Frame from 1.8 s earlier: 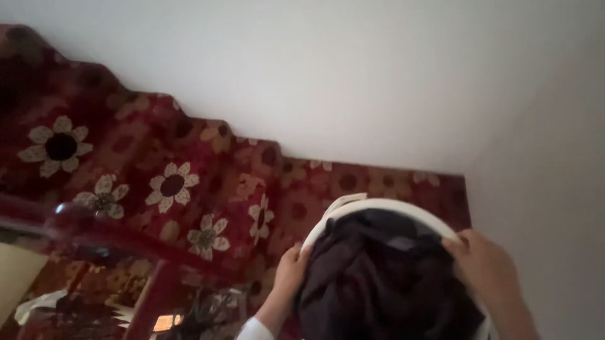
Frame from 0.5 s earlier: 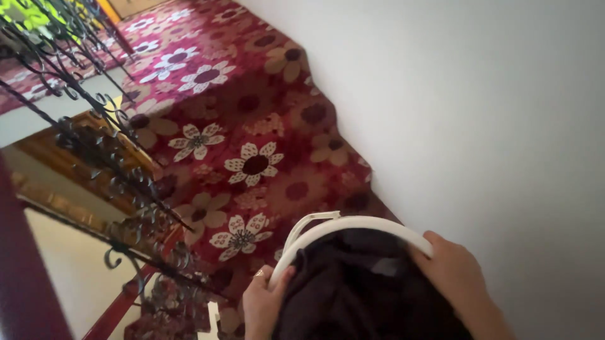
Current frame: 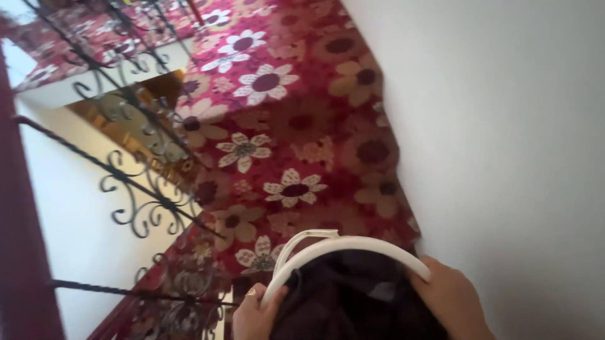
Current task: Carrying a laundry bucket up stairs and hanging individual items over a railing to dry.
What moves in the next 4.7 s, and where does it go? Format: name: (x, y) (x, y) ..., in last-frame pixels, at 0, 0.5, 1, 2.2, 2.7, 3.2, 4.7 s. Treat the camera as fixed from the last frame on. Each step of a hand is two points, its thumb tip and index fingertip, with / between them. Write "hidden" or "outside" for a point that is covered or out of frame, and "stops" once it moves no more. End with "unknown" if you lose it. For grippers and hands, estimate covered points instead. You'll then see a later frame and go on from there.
white plastic bucket: (352, 297) (291, 235) (232, 100) outside outside outside outside
purple-grey trousers: (350, 307) (289, 240) (221, 116) outside outside outside outside
left hand: (283, 289)/(270, 297) (219, 240)/(217, 254) (153, 92)/(151, 111) outside outside outside outside
right hand: (407, 270)/(414, 273) (331, 182)/(340, 183) (269, 49)/(279, 51) outside outside outside outside

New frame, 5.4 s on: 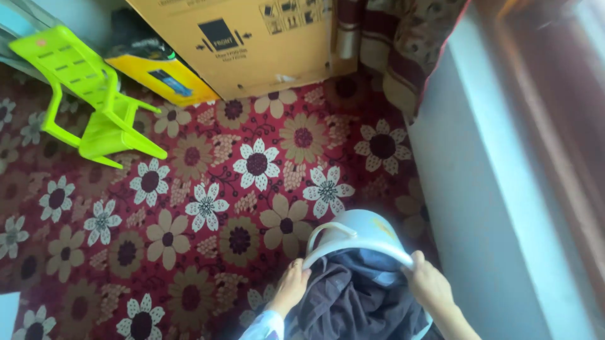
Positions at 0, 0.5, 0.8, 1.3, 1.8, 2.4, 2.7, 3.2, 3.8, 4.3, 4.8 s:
white plastic bucket: (357, 269) (364, 243) (368, 228) (363, 238) stops
purple-grey trousers: (345, 302) (355, 255) (363, 232) (367, 235) (392, 211) (366, 237) (296, 303) (420, 323) (532, 250) outside (304, 283)
navy blue drawstring pants: (378, 264) (379, 237) (385, 212) (368, 230) stops
left hand: (308, 270)/(302, 260) (333, 230)/(321, 217) (336, 235)/(327, 228) (372, 247)/(365, 247) (307, 174)/(327, 167) (250, 95)/(255, 51) (314, 80)/outside (272, 123)/(286, 39) (295, 157)/(290, 156) (541, 61)/(512, 27) (17, 249)/outside
right hand: (404, 266)/(417, 263) (397, 229)/(409, 222) (401, 217)/(407, 203) (382, 257)/(379, 235) (434, 211)/(415, 186) (452, 312)/(447, 281) (479, 301)/(539, 213) (475, 108)/outside unknown

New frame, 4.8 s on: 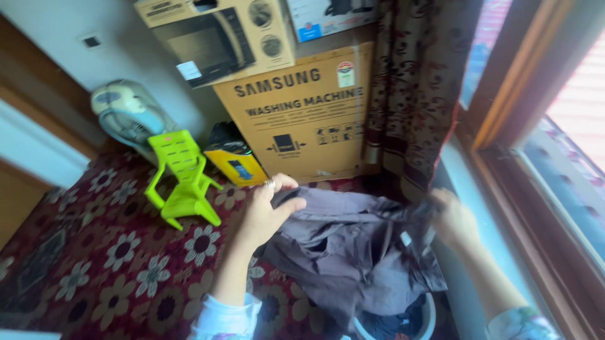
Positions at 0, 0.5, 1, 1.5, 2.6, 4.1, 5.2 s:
purple-grey trousers: (354, 250) (265, 263) (160, 257) (100, 258) outside outside outside
left hand: (301, 197)/(293, 189) (219, 209)/(212, 201) (72, 230)/(56, 225) outside outside outside outside
right hand: (430, 213)/(425, 204) (296, 278)/(298, 230) (215, 190)/(223, 177) (159, 197)/(164, 193) outside outside outside

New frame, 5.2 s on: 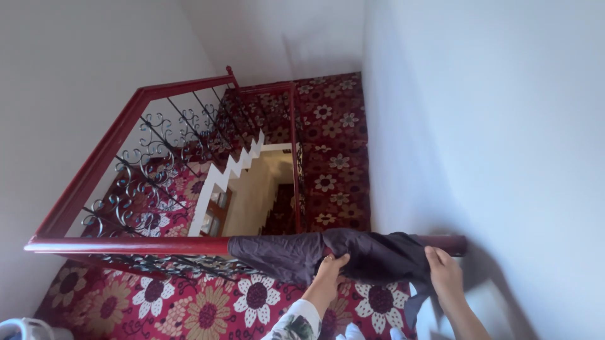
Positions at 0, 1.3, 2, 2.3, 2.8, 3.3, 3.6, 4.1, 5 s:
purple-grey trousers: (340, 255) (354, 261) (356, 261) (365, 257) (369, 258) (360, 258) (354, 256) (339, 245) (339, 245)
left hand: (349, 254)/(348, 251) (256, 245)/(248, 250) (267, 279)/(251, 270) (257, 250)/(238, 247) (255, 252)/(254, 253) (238, 258)/(233, 256) (264, 273)/(260, 241) (291, 316)/(273, 281) outside
right hand: (430, 248)/(430, 250) (441, 256)/(446, 254) (412, 281)/(422, 262) (344, 275)/(348, 267) (336, 256)/(343, 257) (344, 262)/(353, 256) (358, 278)/(358, 241) (425, 293)/(418, 250) outside

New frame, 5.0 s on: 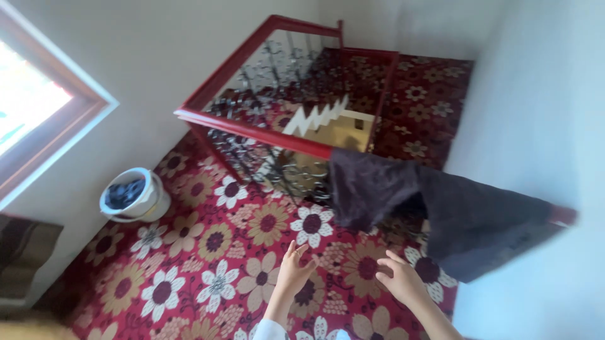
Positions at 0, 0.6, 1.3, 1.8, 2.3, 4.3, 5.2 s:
navy blue drawstring pants: (125, 193) (125, 193) (125, 193) (125, 193) (125, 193) (45, 125) (4, 126)
left hand: (317, 262)/(306, 244) (169, 254)/(164, 243) (67, 213)/(62, 213) (42, 203)/(39, 204) (20, 175)/(17, 176) (8, 127)/(1, 114) outside
right hand: (378, 275)/(380, 260) (247, 238)/(248, 226) (164, 166)/(164, 165) (98, 168)/(99, 164) (60, 162)/(62, 161) (35, 110)/(33, 111) outside/(8, 107)

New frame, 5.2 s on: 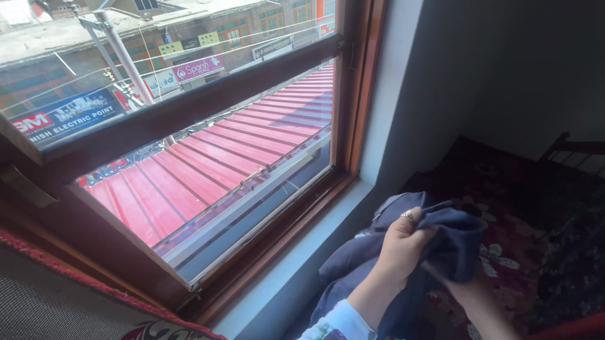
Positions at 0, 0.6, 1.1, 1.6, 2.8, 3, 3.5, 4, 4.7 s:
navy blue drawstring pants: (406, 264) (404, 229) (420, 249) (339, 284) (390, 296) (401, 299) (396, 296) (427, 301) (402, 301)
left hand: (433, 228)/(434, 222) (340, 258)/(335, 240) (355, 265)/(359, 246) (388, 262)/(389, 237) (397, 253)/(393, 240) (423, 277)/(413, 262) (435, 244)/(414, 230) (391, 293)/(379, 277) (450, 236)/(444, 223)
right hand: (429, 263)/(450, 243) (422, 187)/(414, 177) (483, 217)/(484, 206) (384, 273)/(390, 230) (414, 279)/(407, 269) (434, 259)/(432, 262) (450, 334)/(439, 322) (502, 270)/(507, 255) (426, 300)/(404, 256)

